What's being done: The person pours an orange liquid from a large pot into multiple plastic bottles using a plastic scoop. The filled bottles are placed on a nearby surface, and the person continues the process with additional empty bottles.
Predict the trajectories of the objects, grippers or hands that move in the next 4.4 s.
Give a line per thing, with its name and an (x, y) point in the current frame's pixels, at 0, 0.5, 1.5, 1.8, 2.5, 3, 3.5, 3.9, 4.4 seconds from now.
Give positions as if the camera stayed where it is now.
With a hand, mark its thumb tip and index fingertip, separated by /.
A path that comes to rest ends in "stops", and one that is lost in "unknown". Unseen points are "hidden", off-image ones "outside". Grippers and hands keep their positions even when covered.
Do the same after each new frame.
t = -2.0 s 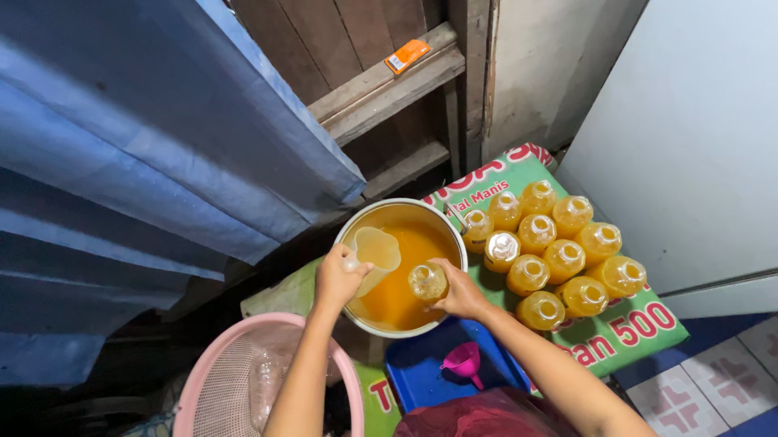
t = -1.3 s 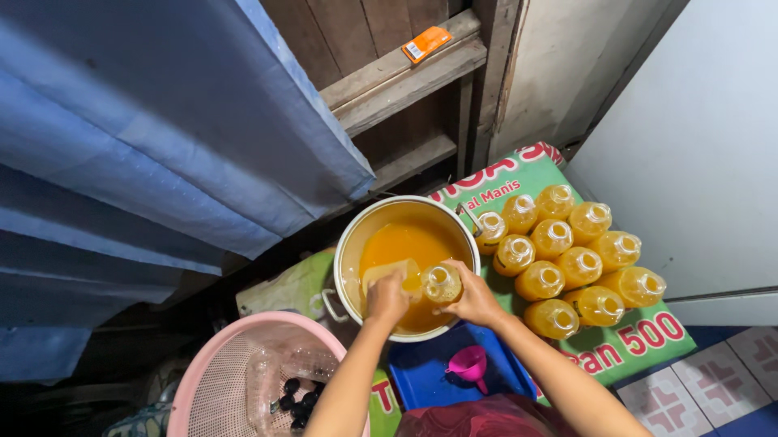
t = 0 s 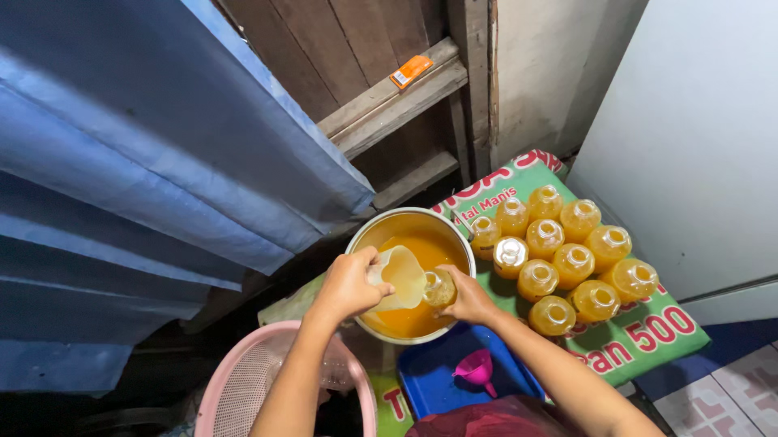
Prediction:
translucent plastic measuring scoop: (399, 278) (405, 275) (411, 275) (412, 276) (414, 275) (417, 270) (399, 266) (370, 272) (379, 274)
clear plastic bottle: (439, 289) (437, 289) (436, 289) (436, 290) (437, 290) (437, 289) (438, 285) (441, 276) (515, 315)
left hand: (393, 290)/(376, 266) (400, 286)/(386, 260) (402, 280)/(396, 263) (402, 280)/(399, 262) (403, 280)/(402, 262) (411, 278)/(411, 263) (395, 283)/(378, 263) (367, 297)/(354, 298) (376, 301)/(362, 302)
right hand: (434, 316)/(437, 268) (433, 317)/(436, 269) (432, 317)/(434, 271) (432, 316)/(435, 269) (433, 316)/(435, 270) (434, 315)/(435, 269) (435, 313)/(437, 266) (431, 300)/(444, 256) (499, 334)/(526, 291)

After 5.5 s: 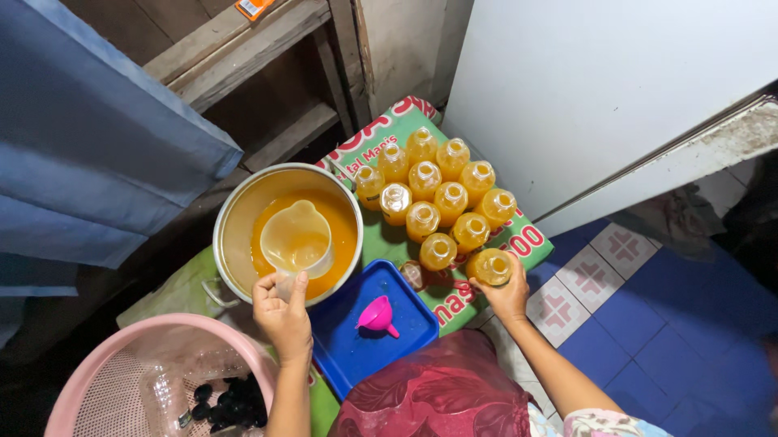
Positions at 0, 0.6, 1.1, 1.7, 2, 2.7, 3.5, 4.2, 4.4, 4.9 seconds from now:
translucent plastic measuring scoop: (297, 242) (301, 242) (306, 246) (308, 252) (305, 253) (307, 257) (276, 258) (283, 259) (294, 256) (315, 245)
clear plastic bottle: (490, 267) (458, 281) stops
small red strainer: (412, 274) (412, 274) (412, 274) (412, 274) (416, 272) (379, 289) (385, 288) stops
left hand: (303, 276)/(281, 274) (306, 276)/(288, 275) (311, 281)/(292, 279) (312, 289)/(293, 287) (309, 291)/(291, 288) (314, 291)/(298, 291) (305, 313)/(284, 298) (271, 409)/(266, 398) (275, 409)/(271, 402) (187, 418)/(147, 396)
right hand: (472, 279)/(504, 253) (441, 295)/(473, 265) (442, 303)/(444, 298) (434, 300)/(443, 288) (434, 295)/(442, 292) (402, 301)/(404, 290) (317, 276)/(316, 275) (314, 280)/(312, 280) (324, 280)/(322, 280) (341, 257)/(340, 259)

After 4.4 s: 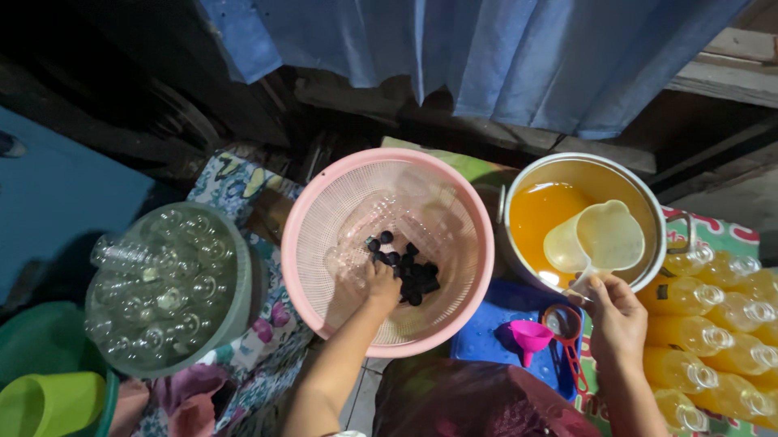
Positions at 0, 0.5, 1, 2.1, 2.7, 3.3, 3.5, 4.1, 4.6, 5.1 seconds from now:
translucent plastic measuring scoop: (596, 239) (596, 247) (601, 241) (560, 238) (662, 240) (670, 237) (664, 229) (664, 217) stops
clear plastic bottle: (362, 279) (446, 229) (573, 208) (560, 207) (573, 212) (585, 216) (577, 205) (569, 201) stops
left hand: (394, 289)/(393, 281) (456, 251)/(451, 210) (562, 199)/(560, 169) (561, 240)/(551, 199) (565, 237)/(554, 198) (578, 239)/(566, 199) (574, 229)/(557, 188) (568, 229)/(550, 183) stops
right hand: (595, 279)/(588, 276) (608, 277)/(597, 276) (605, 255)/(607, 253) (577, 248)/(574, 251) (681, 273)/(700, 258) (699, 269)/(723, 255) (700, 260)/(722, 243) (699, 243)/(719, 223) stops

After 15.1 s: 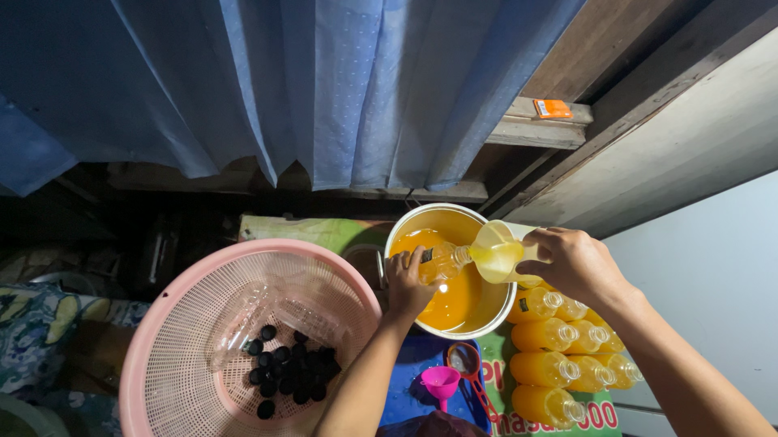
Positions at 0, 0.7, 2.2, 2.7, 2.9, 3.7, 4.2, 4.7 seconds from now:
translucent plastic measuring scoop: (501, 251) (500, 251) (496, 246) (515, 235) (473, 259) (431, 288) (440, 293) (497, 273)
clear plastic bottle: (440, 261) (440, 261) (441, 261) (436, 260) (432, 261) stops
right hand: (519, 270)/(526, 240) (518, 270)/(526, 241) (502, 263)/(503, 236) (526, 246)/(541, 232) (479, 273)/(486, 264) (431, 318)/(429, 312) (463, 299)/(461, 306) (529, 294)/(527, 280)

